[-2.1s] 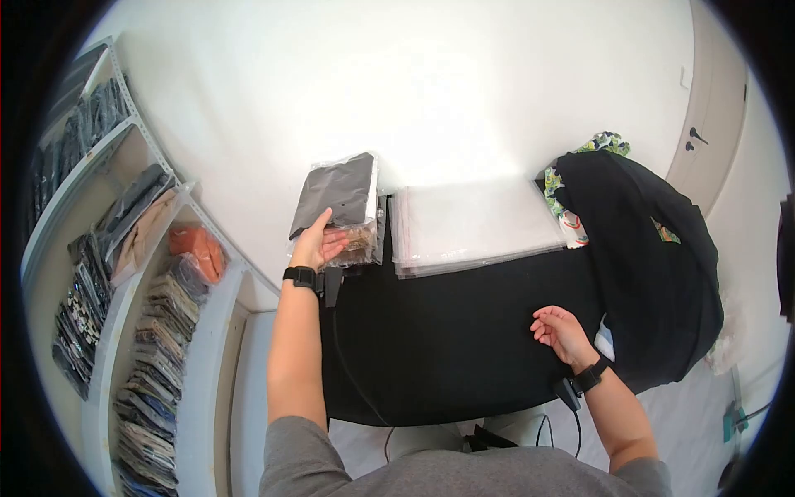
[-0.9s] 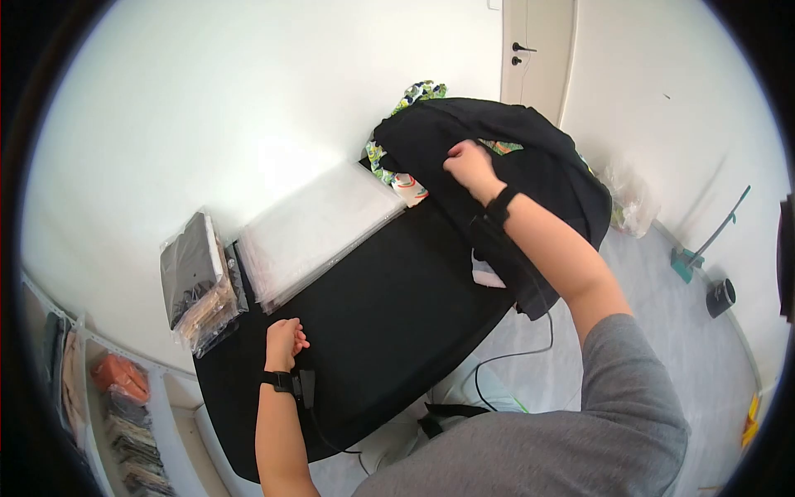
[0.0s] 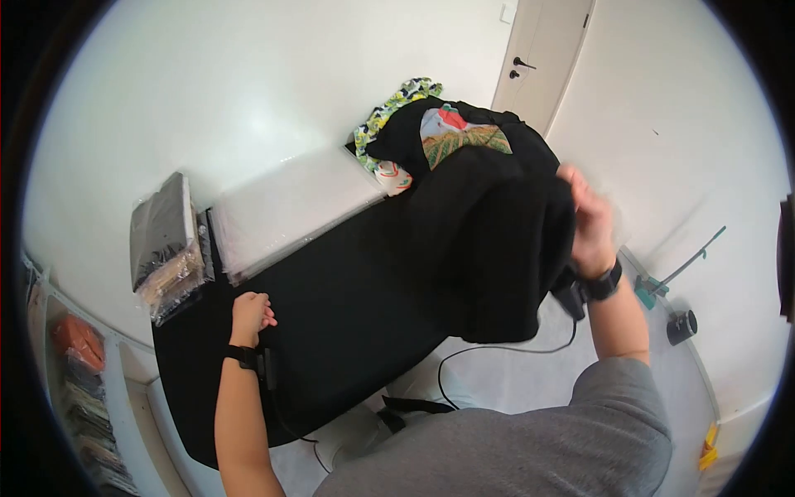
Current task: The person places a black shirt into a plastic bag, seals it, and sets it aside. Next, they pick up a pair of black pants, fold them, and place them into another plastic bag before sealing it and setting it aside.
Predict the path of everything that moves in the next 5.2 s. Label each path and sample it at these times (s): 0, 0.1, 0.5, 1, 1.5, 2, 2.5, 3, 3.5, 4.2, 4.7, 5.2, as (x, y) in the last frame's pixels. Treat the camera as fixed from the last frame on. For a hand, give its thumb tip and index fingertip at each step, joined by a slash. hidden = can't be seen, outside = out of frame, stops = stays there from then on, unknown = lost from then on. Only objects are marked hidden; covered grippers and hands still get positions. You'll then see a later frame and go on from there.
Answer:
black pants: (497, 242) (482, 265) (445, 292) (445, 292) (565, 295) (634, 345) (629, 314) (628, 337) (615, 355) (622, 313) (639, 312) (626, 348)
left hand: (265, 297)/(267, 304) (275, 296)/(277, 302) (425, 312)/(401, 272) (423, 320)/(408, 274) (470, 295)/(456, 286) (590, 319)/(586, 307) (634, 258)/(626, 249) (610, 280)/(613, 266) (617, 301)/(609, 285) (623, 293)/(605, 295) (637, 313)/(626, 323) (635, 322)/(628, 311)
right hand: (577, 187)/(566, 189) (544, 244)/(539, 239) (458, 284)/(456, 279) (415, 220)/(426, 222) (642, 247)/(616, 244) (728, 315)/(716, 302) (710, 320)/(700, 311) (689, 351)/(685, 341) (683, 358)/(683, 346) (652, 328)/(649, 320) (607, 341)/(626, 319) (668, 363)/(678, 342)

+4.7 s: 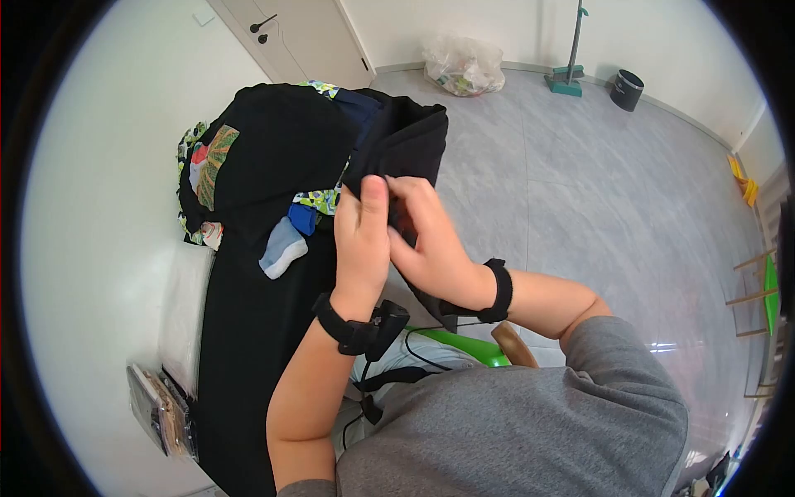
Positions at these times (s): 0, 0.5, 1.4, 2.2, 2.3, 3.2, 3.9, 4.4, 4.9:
black pants: (404, 155) (417, 221) (419, 243) (354, 241) (342, 244) (305, 271) (304, 271) (283, 285) (213, 372)
left hand: (364, 175)/(392, 189) (362, 193)/(363, 180) (389, 235)/(370, 135) (331, 220)/(323, 200) (314, 221)/(308, 200) (170, 248)/(165, 222) (170, 261)/(163, 229) (185, 275)/(174, 238) unknown
right hand: (382, 235)/(385, 185) (501, 189)/(479, 142) (389, 212)/(382, 170) (449, 259)/(446, 256) (435, 259)/(434, 262) (432, 273)/(420, 256) (428, 255)/(426, 238) (438, 288)/(429, 264) (445, 279)/(437, 274)

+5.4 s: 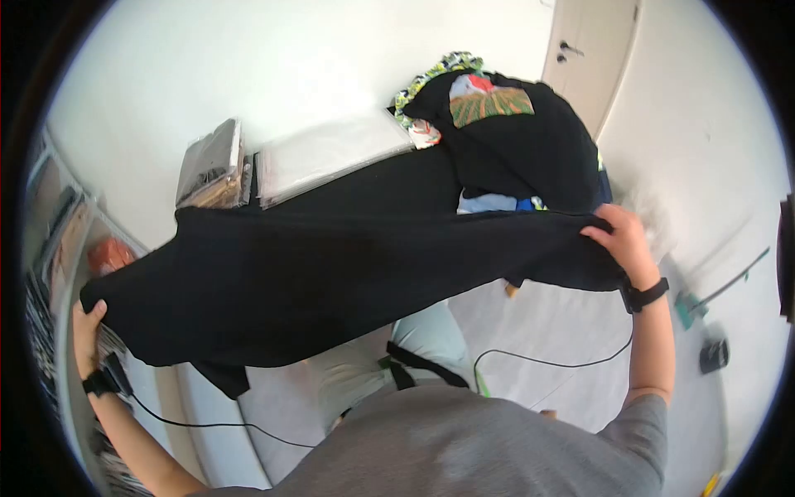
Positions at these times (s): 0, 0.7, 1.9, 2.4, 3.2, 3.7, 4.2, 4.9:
black pants: (335, 273) (316, 259) (296, 266) (296, 258) (355, 240) (374, 233) (357, 225) (338, 246)
left hand: (97, 300)/(99, 285) (186, 332)/(188, 310) (274, 326)/(278, 306) (271, 280)/(263, 278) (316, 293)/(309, 267) unknown
right hand: (585, 232)/(596, 222) (549, 173)/(533, 165) (326, 311)/(304, 295) (331, 268)/(332, 260) (386, 245)/(398, 242) (545, 166)/(548, 167) (503, 162)/(502, 156) (452, 233)/(425, 207)

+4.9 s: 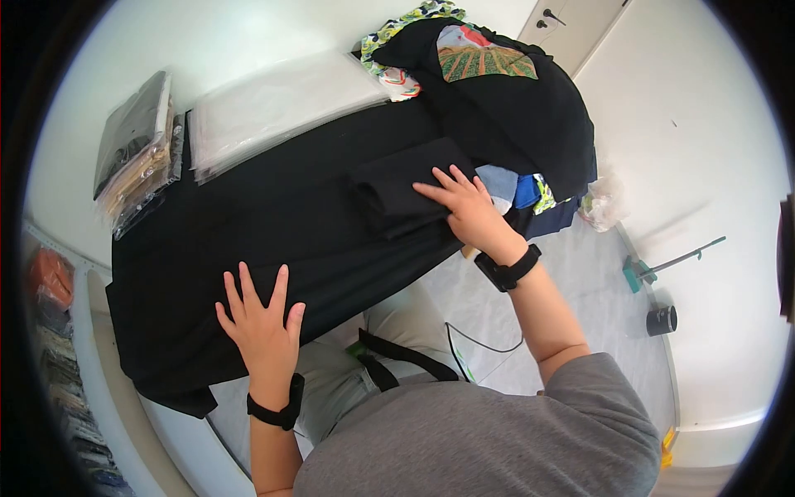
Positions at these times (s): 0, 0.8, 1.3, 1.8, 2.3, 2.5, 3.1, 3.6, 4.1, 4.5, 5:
black pants: (311, 236) (319, 236) (316, 234) (300, 239) (265, 243) (225, 254) (211, 278) (205, 285) (210, 281) (223, 229) (267, 246)
right hand: (451, 212)/(420, 180) (359, 269)/(359, 217) (364, 241)/(371, 196) (474, 197)/(455, 198) (408, 187)/(412, 173) (307, 239)/(292, 199) (289, 282)/(242, 269) (277, 299)/(236, 280) (269, 303)/(230, 289) (268, 305)/(233, 288) (298, 301)/(301, 280)

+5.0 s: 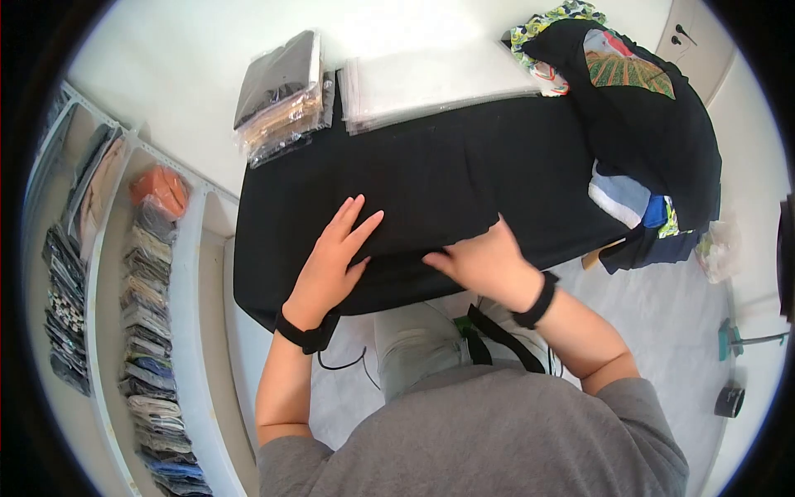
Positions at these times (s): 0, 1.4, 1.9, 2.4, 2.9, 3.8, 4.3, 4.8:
black pants: (416, 199) (468, 174) (475, 163) (532, 180) (536, 187) (542, 189) (546, 197) (548, 199)
left hand: (365, 259)/(381, 214) (450, 237)/(462, 175) (485, 233)/(503, 191) (396, 127)/(398, 116) (368, 126)/(366, 122) (382, 108)/(379, 112) (389, 111)/(389, 111) (365, 115)/(365, 111)
right hand: (432, 255)/(439, 237) (519, 145)/(513, 162) (502, 199)/(483, 188) (577, 153)/(555, 158) (571, 187)/(557, 188) (575, 194)/(561, 194) (586, 206)/(573, 195) (585, 205)/(573, 194)

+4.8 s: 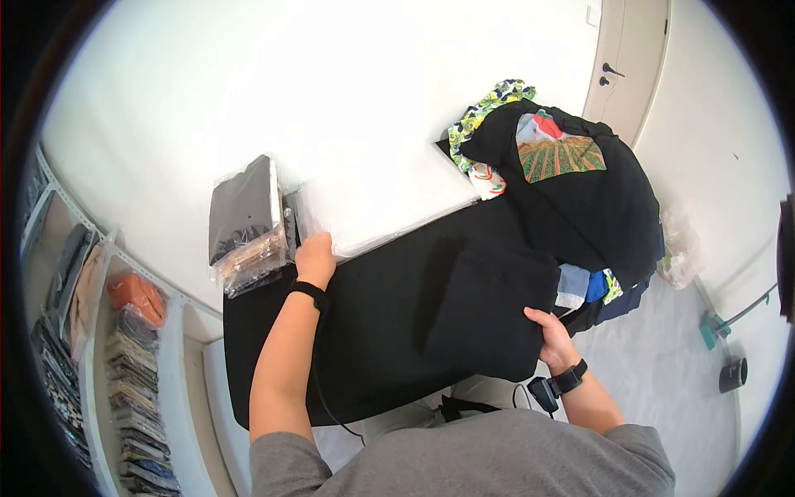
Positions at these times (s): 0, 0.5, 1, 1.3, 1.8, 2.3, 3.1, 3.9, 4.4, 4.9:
black pants: (494, 311) (494, 311) (493, 309) (495, 310) (496, 311) (577, 296) (566, 316) (474, 356) (467, 356) (448, 340)
clear plastic bag: (385, 199) (384, 200) (385, 200) (384, 201) (386, 203) (417, 263) (419, 281) (427, 259) (414, 260) (400, 262)
left hand: (326, 251)/(326, 246) (323, 239)/(322, 239) (331, 242)/(323, 242) (326, 233)/(323, 235) (349, 253)/(348, 252) (397, 311)/(394, 287) (420, 368)/(424, 340) (406, 321)/(420, 290) (396, 332)/(416, 306) (398, 347)/(416, 328)

